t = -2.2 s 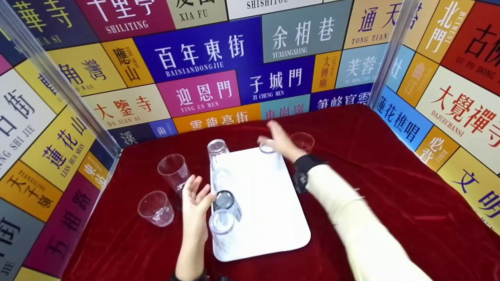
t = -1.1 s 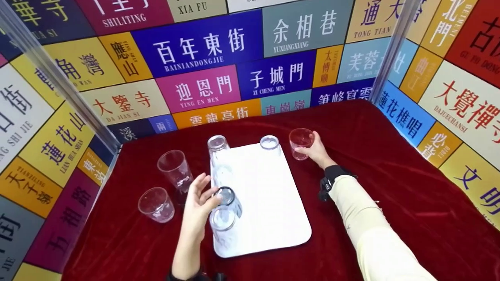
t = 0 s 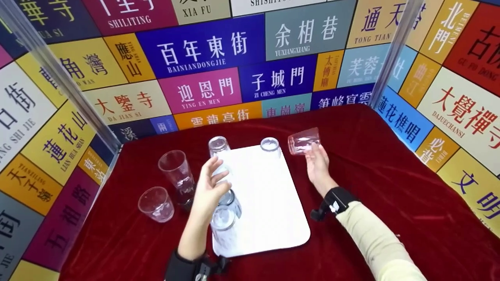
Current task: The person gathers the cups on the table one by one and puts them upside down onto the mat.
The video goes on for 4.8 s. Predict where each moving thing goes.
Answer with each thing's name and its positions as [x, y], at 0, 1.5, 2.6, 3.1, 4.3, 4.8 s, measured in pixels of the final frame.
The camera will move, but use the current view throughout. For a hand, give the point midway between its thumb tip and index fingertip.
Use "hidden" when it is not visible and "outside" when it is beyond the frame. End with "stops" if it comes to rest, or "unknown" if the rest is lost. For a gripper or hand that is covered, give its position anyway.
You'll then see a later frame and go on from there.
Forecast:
short pink glass: [304, 141] [277, 152] [276, 177] [278, 176] [277, 167] [277, 167]
left hand: [229, 166] [277, 143] [286, 165] [287, 162] [131, 170] [148, 207]
right hand: [317, 140] [324, 147] [368, 168] [369, 169] [359, 158] [356, 156]

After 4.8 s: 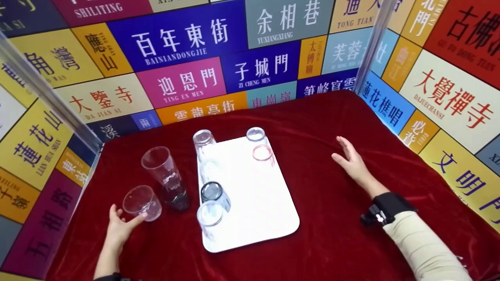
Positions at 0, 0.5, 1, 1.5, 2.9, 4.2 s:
short clear glass: [142, 204] [143, 203] [142, 203] [123, 176] [245, 144] [271, 178]
left hand: [134, 206] [142, 201] [144, 199] [121, 173] [240, 136] [187, 150]
right hand: [341, 142] [335, 148] [339, 149] [337, 149] [264, 133] [272, 171]

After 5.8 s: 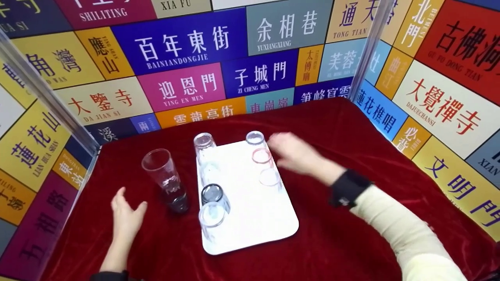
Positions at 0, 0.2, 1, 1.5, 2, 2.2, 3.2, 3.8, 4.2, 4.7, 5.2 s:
short smoky gray glass: [176, 197] [176, 197] [175, 197] [174, 191] [182, 155] [206, 151] [241, 152] [245, 154] [267, 200] [281, 217] [280, 218]
left hand: [140, 191] [155, 194] [179, 194] [179, 189] [183, 153] [205, 146] [241, 146] [239, 147] [197, 147] [173, 156] [151, 166]
right hand: [281, 148] [320, 127] [353, 148] [354, 152] [356, 153] unknown

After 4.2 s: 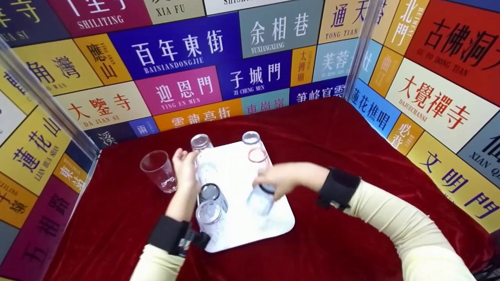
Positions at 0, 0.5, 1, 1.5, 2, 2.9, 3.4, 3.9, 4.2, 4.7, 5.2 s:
short smoky gray glass: [262, 197] [278, 215] stops
tall clear glass: [159, 172] [159, 172] [159, 172] [159, 172] [159, 172] [159, 171] [160, 170] [161, 170] [160, 170] [165, 141] [205, 124]
left hand: [193, 147] [169, 157] [148, 167] [137, 179] [144, 189] [159, 175] [162, 166] [163, 164] [162, 164] [159, 138] [194, 121]
right hand: [269, 189] [281, 207] [280, 209] [280, 204] [315, 135] [350, 137] [348, 138] [355, 138] [360, 138] [359, 135] [345, 137]

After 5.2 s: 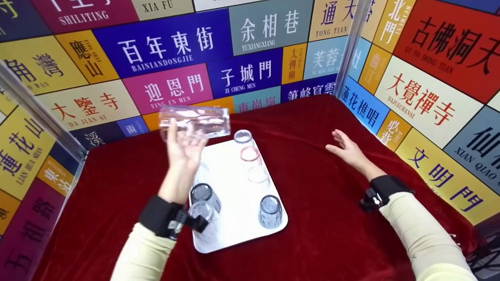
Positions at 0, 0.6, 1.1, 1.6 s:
tall clear glass: [195, 123] [235, 131] [232, 133] hidden
left hand: [184, 120] [221, 129] [216, 128] unknown
right hand: [336, 134] [271, 127] [253, 128] unknown

